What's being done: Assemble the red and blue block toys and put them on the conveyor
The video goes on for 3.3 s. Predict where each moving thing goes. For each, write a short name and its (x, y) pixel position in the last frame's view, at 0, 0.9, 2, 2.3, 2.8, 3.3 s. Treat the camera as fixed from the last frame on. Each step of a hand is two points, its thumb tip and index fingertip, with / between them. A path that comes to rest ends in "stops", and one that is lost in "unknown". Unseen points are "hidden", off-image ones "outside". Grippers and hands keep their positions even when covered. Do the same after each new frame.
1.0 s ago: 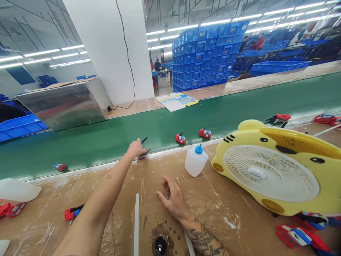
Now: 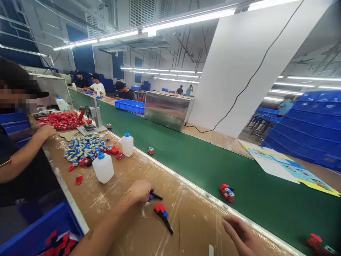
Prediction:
red and blue toy part with black barrel: (151, 196) (148, 172) outside outside outside (242, 233)
red, white and blue toy body: (151, 151) (184, 174) outside outside outside (245, 248)
left hand: (147, 203)/(150, 197) (149, 177)/(149, 174) outside outside outside outside/(268, 255)
right hand: (225, 225)/(224, 223) (180, 172)/(180, 168) outside outside outside outside

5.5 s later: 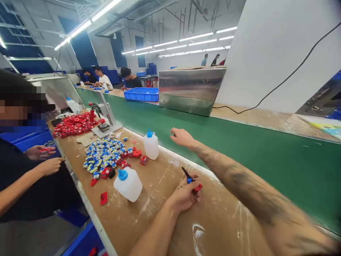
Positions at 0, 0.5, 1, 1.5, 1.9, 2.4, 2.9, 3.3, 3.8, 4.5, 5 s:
red and blue toy part with black barrel: (192, 183) (195, 183) (260, 249) hidden hidden hidden hidden hidden outside outside outside
red, white and blue toy body: (173, 133) (168, 136) hidden hidden hidden hidden hidden hidden hidden hidden outside
left hand: (200, 183)/(197, 178) (206, 194)/(204, 183) (262, 249)/(239, 210) unknown

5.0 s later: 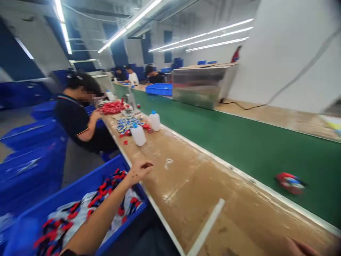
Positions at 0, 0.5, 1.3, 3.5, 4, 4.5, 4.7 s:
large bunch of red, blue and black toy parts: hidden (44, 248) (44, 248) outside outside outside outside
left hand: (150, 170)/(151, 168) (95, 217)/(88, 212) (62, 229)/(57, 223) outside outside (59, 253)/outside (61, 250)/outside

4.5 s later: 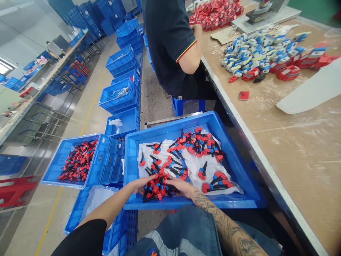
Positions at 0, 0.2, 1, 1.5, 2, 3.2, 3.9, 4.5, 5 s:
large bunch of red, blue and black toy parts: (157, 185) (159, 184) (168, 183) (252, 154) outside outside stops
small bunch of red, blue and black toy parts: (216, 182) (216, 182) (216, 182) hidden hidden (212, 187) (209, 178) (206, 170) outside
left hand: (155, 174)/(155, 182) (156, 174)/(160, 181) (168, 171)/(173, 177) (252, 137)/(263, 142) unknown
right hand: (165, 180)/(164, 180) (165, 179)/(165, 179) (172, 179)/(168, 172) (278, 154)/(262, 135) unknown

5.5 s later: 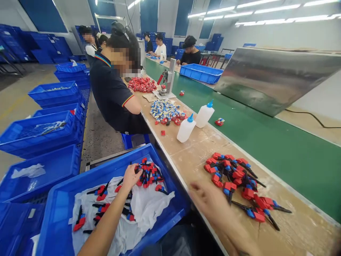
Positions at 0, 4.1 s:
large bunch of red, blue and black toy parts: (237, 181) (281, 202)
right hand: (192, 190)/(189, 187) (270, 181)/(270, 175)

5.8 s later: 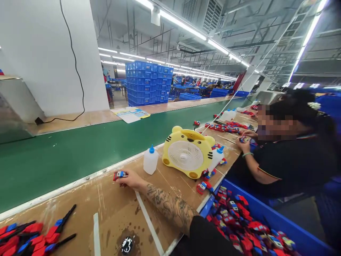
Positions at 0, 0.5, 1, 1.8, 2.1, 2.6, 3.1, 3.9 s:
red, white and blue toy body: (120, 175) (126, 180) (128, 178) (127, 179) (127, 180) (124, 186) (121, 188) hidden
red and blue toy part with black barrel: hidden hidden outside outside outside (104, 210) (112, 188) (93, 159)
right hand: (113, 175)/(114, 172) (128, 181)/(123, 175) (127, 184)/(123, 177) (128, 182)/(123, 177) (127, 182)/(123, 176) (126, 195)/(120, 183) (120, 200)/(117, 186) (119, 189)/(121, 177)

